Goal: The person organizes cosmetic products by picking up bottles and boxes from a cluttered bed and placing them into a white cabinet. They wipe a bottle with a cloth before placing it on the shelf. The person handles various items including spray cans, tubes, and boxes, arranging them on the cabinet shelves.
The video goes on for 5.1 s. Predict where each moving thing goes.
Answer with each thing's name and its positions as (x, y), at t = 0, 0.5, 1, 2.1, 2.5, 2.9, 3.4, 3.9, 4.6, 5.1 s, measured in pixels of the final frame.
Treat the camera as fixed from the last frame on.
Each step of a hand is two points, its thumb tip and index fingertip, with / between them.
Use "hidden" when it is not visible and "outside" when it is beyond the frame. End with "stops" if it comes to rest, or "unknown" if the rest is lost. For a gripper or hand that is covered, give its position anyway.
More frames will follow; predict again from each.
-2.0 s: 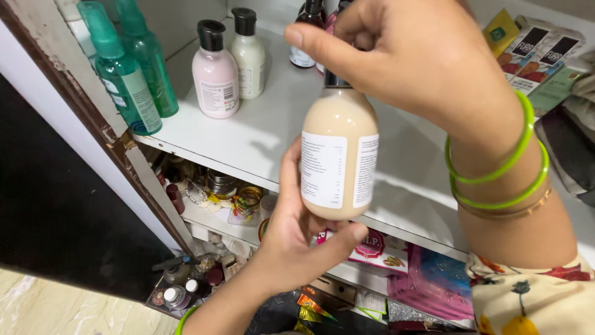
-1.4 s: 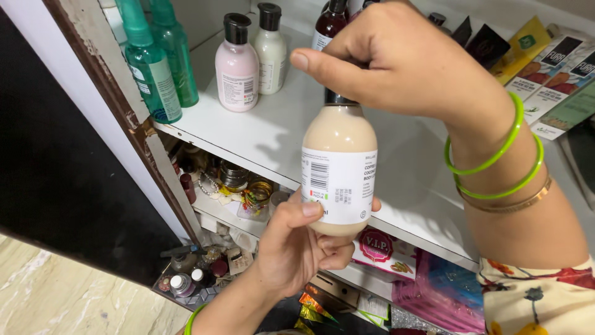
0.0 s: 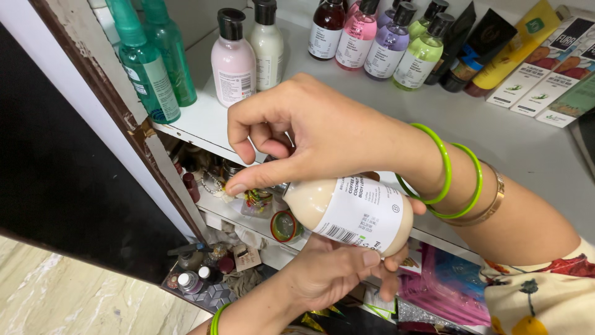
beige lotion bottle: (344, 210) (345, 209) (338, 164) (314, 56) (291, 29) outside outside stops
white lotion bottle: (267, 50) (267, 50) (267, 50) (267, 50) (267, 50) (267, 50) (267, 50) (285, 21) outside outside
pale pink lotion bottle: (233, 65) (233, 65) (233, 65) (231, 48) (224, 29) (219, 10) outside outside outside outside
left hand: (377, 253)/(402, 196) (381, 255)/(403, 198) (358, 200)/(344, 151) (249, 97)/(205, 30) (241, 79)/(206, 13) (239, 72)/(210, 13) (241, 74)/(208, 11) (242, 70)/(209, 8) (243, 71)/(215, 10) (243, 74)/(216, 12)
right hand: (237, 194)/(260, 162) (240, 199)/(263, 164) (320, 175)/(330, 128) (344, 65)/(331, 35) (320, 36)/(318, 25) outside outside (286, 7)/outside outside outside

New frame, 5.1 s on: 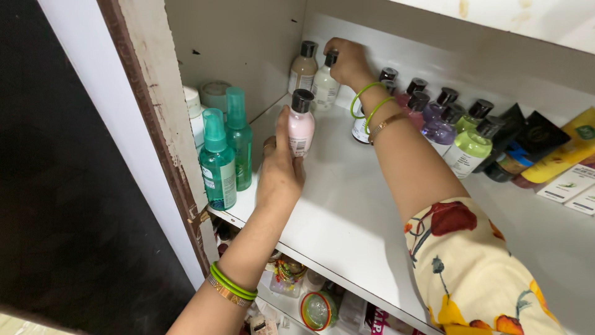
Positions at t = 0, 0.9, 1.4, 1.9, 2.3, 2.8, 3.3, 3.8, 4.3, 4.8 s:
white lotion bottle: (325, 86) (324, 86) (287, 98) (287, 98) (287, 98) (287, 98) (300, 101) (310, 99) (300, 90) (306, 92)
pale pink lotion bottle: (300, 127) (301, 126) (300, 127) (332, 107) (328, 88) (331, 79) stops
left hand: (296, 160)/(282, 110) (298, 159)/(275, 113) (299, 158)/(275, 127) (307, 161)/(299, 152) (306, 161)/(300, 154) (306, 160)/(301, 154) (305, 161)/(300, 158) stops
right hand: (337, 66)/(327, 52) (324, 72)/(329, 56) (299, 84)/(310, 82) (346, 92)/(331, 79) (334, 74)/(327, 61) (327, 70)/(342, 41) (297, 99)/(296, 75) (315, 84)/(314, 56) (293, 107)/(309, 51) (338, 124)/(333, 78)

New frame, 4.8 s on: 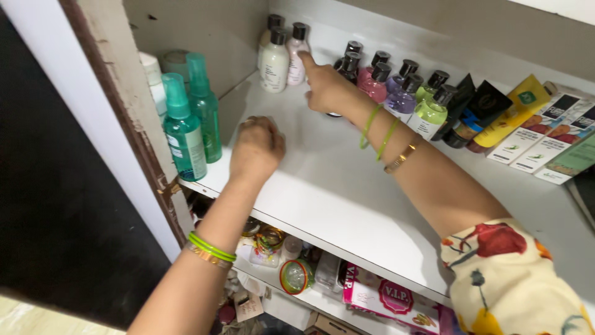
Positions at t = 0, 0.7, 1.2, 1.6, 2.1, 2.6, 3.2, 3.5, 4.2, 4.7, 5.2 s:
white lotion bottle: (274, 63) (260, 55) stops
group of colourful body wash bottles: (390, 91) (390, 91) (390, 91) (390, 91) (386, 96) (369, 89) (347, 84) (349, 83) (358, 85) stops
left hand: (277, 133)/(273, 131) (276, 134)/(270, 122) (277, 134)/(271, 125) (313, 155)/(301, 129) (350, 98)/(320, 75) (329, 103)/(305, 66) (309, 91)/(289, 63) (313, 97)/(289, 67) (319, 101)/(299, 70) (320, 104)/(299, 71) (314, 91)/(291, 56)
right hand: (307, 96)/(301, 48) (256, 73)/(271, 34) (284, 73)/(280, 47) (428, 122)/(444, 101) (401, 137)/(427, 111) (386, 124)/(404, 102) (366, 118)/(390, 97) (360, 122)/(417, 79) (366, 123)/(429, 80) (378, 125)/(430, 83) (416, 130)/(445, 109)

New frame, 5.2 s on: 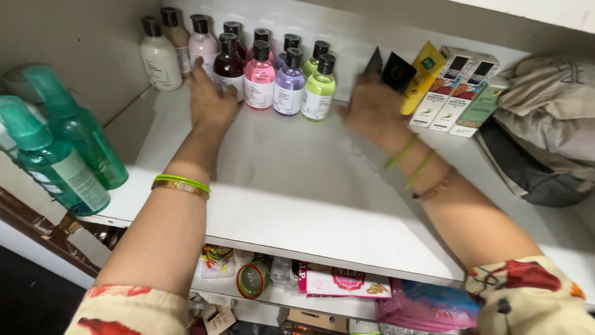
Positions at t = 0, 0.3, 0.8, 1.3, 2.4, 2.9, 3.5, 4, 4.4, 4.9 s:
dark green-black tube: (374, 63) (374, 63) (374, 86) (372, 68) (353, 74) (351, 81) stops
black tube with blue band: (397, 73) (397, 73) (394, 90) (382, 83) (372, 96) (367, 94) (367, 86) stops
yellow tube with maroon cap: (422, 76) (422, 76) (415, 79) (398, 76) (390, 99) (390, 99) (390, 99) (398, 93) (397, 82) (398, 98)
left hand: (230, 89)/(194, 55) (238, 83)/(218, 42) (344, 114)/(353, 88) (367, 131)/(346, 86) (364, 135)/(344, 99) (369, 146)/(349, 108) (367, 137)/(339, 103) (367, 140)/(342, 103) (373, 142)/(362, 112) (379, 147)/(372, 118)
right hand: (339, 112)/(362, 86) (406, 106)/(438, 77) (386, 113)/(406, 91) (371, 106)/(389, 99) (375, 44)/(399, 19) (355, 55)/(366, 52) (367, 79)/(385, 49) (394, 59)/(414, 35) (390, 106)/(396, 96) (458, 120)/(491, 108)

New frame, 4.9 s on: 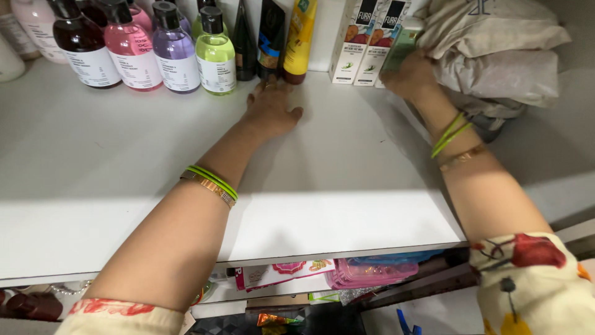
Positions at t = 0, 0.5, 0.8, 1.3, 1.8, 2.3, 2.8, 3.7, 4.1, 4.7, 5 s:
set of white and green cosmetic boxes: (377, 45) (364, 46) (349, 49) (341, 80) hidden hidden hidden hidden hidden hidden hidden
left hand: (300, 114)/(289, 82) (301, 116)/(290, 89) (298, 115)/(288, 90) (293, 193)/(284, 162) (232, 310)/(231, 259) outside unknown
right hand: (381, 71)/(412, 53) (373, 76)/(393, 67) (363, 79)/(380, 70) (360, 140)/(357, 127) (277, 315)/(292, 269) outside unknown

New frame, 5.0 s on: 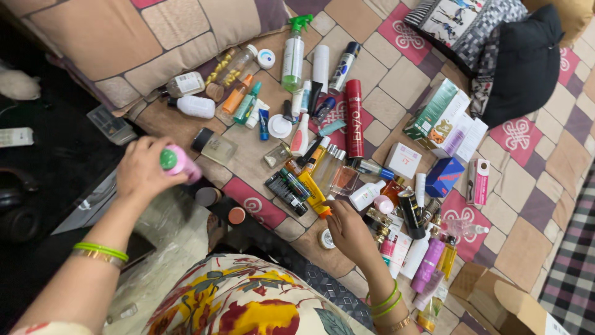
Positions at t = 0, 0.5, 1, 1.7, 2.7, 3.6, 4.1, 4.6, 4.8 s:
pink bottle with green cap: (179, 164) (194, 140) (156, 155) (162, 159) (153, 158) stops
red hairspray can: (354, 120) (354, 120) (354, 120) (354, 120) (354, 120) (359, 114) (358, 122) (292, 112) (275, 117)
left hand: (182, 178)/(170, 144) (195, 164)/(169, 117) (155, 170)/(148, 137) (172, 165)/(169, 145) (368, 219)/(384, 204) (305, 125)/(307, 102) (347, 113)/(338, 97) (308, 102)/(302, 106) (289, 108)/(283, 109)
right hand: (326, 217)/(323, 204) (285, 217)/(279, 202) (253, 209)/(249, 196) (237, 214)/(239, 204) (364, 225)/(359, 213) (353, 153)/(362, 146) (356, 140)/(354, 142) (330, 103)/(343, 91) (330, 88)/(347, 80)

